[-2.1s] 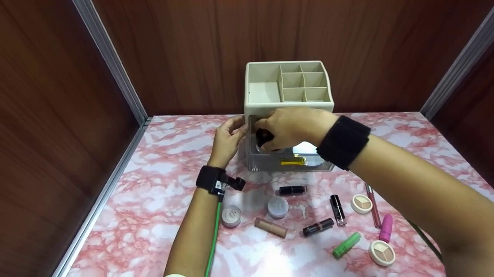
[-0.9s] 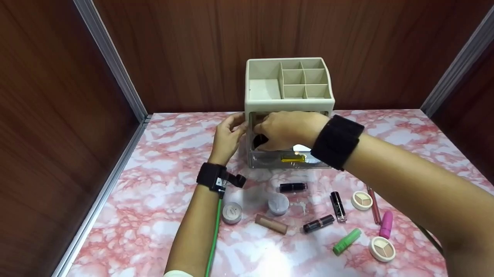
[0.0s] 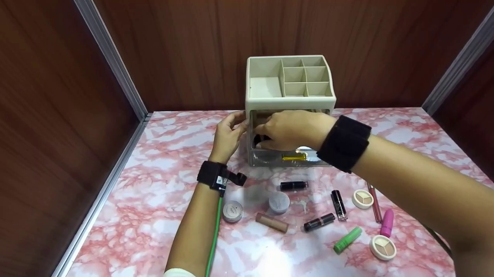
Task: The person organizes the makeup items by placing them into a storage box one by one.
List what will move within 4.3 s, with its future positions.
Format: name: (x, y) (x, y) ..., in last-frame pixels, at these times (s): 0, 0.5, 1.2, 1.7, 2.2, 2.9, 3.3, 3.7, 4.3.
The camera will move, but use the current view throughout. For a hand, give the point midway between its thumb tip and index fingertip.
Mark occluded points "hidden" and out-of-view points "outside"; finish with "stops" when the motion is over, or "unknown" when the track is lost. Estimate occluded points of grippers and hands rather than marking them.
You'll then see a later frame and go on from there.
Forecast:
round black compact: (262, 142) (266, 144) (272, 141) stops
clear drawer with gold handle: (289, 152) (289, 152) (289, 152) (289, 152) (299, 138) (298, 138) (298, 137) (297, 132) (295, 128)
left hand: (253, 114) (253, 114) (253, 114) (245, 115) (250, 149) (253, 160) (253, 159) (256, 149) (255, 141)
right hand: (262, 140) (264, 137) (292, 145) (319, 139) (343, 144) (338, 159) (338, 157) (335, 147) (332, 138)

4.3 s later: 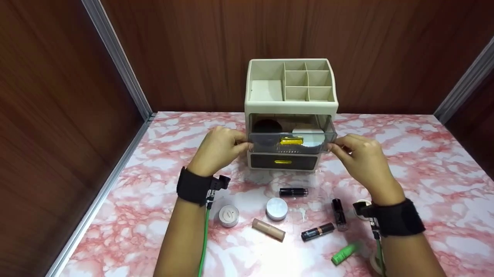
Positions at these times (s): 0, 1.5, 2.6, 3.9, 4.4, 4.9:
left hand: (252, 145) (255, 128) (253, 117) (247, 112) stops
right hand: (333, 145) (332, 131) (331, 123) (298, 147) (295, 146) (296, 159)

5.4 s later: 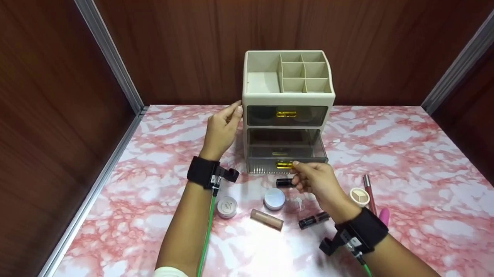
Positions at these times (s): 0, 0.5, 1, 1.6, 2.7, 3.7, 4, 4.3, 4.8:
small white-lidded jar: (274, 199) (274, 199) (274, 199) (274, 199) (271, 201) (274, 205) (274, 202) (273, 197) (265, 170)
right hand: (296, 165) (296, 175) (297, 177) (281, 189) (270, 202) (279, 208) (275, 205) (274, 198) (265, 169)

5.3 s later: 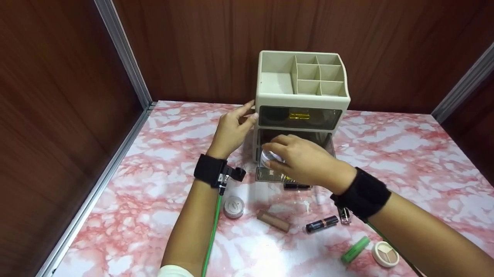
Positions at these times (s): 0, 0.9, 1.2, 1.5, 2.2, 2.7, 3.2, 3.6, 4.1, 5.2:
right hand: (269, 153) (267, 149) (267, 151) (268, 155) (267, 158) (269, 158) (275, 155) (295, 162) (331, 173) (371, 231)

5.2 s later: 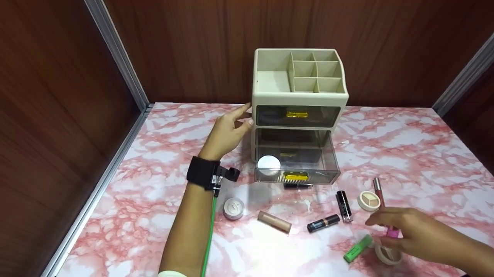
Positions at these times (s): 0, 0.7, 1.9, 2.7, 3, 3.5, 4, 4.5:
round cream concealer palette: (387, 252) (387, 250) (396, 222) (373, 177) (341, 158) (312, 149) (294, 158) (289, 160)
right hand: (373, 230) (380, 251) (391, 219) (370, 173) (339, 157) (308, 148) (292, 156) (288, 159)

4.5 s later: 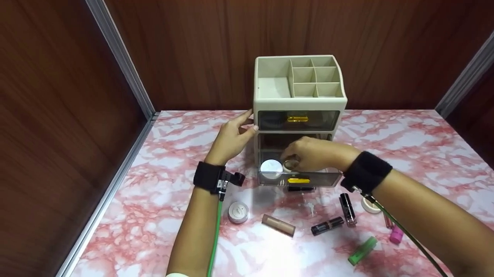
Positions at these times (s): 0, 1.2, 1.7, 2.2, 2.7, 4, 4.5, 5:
right hand: (290, 162) (292, 163) (294, 166) (297, 164) (317, 162) (371, 183) (369, 192) (372, 199)

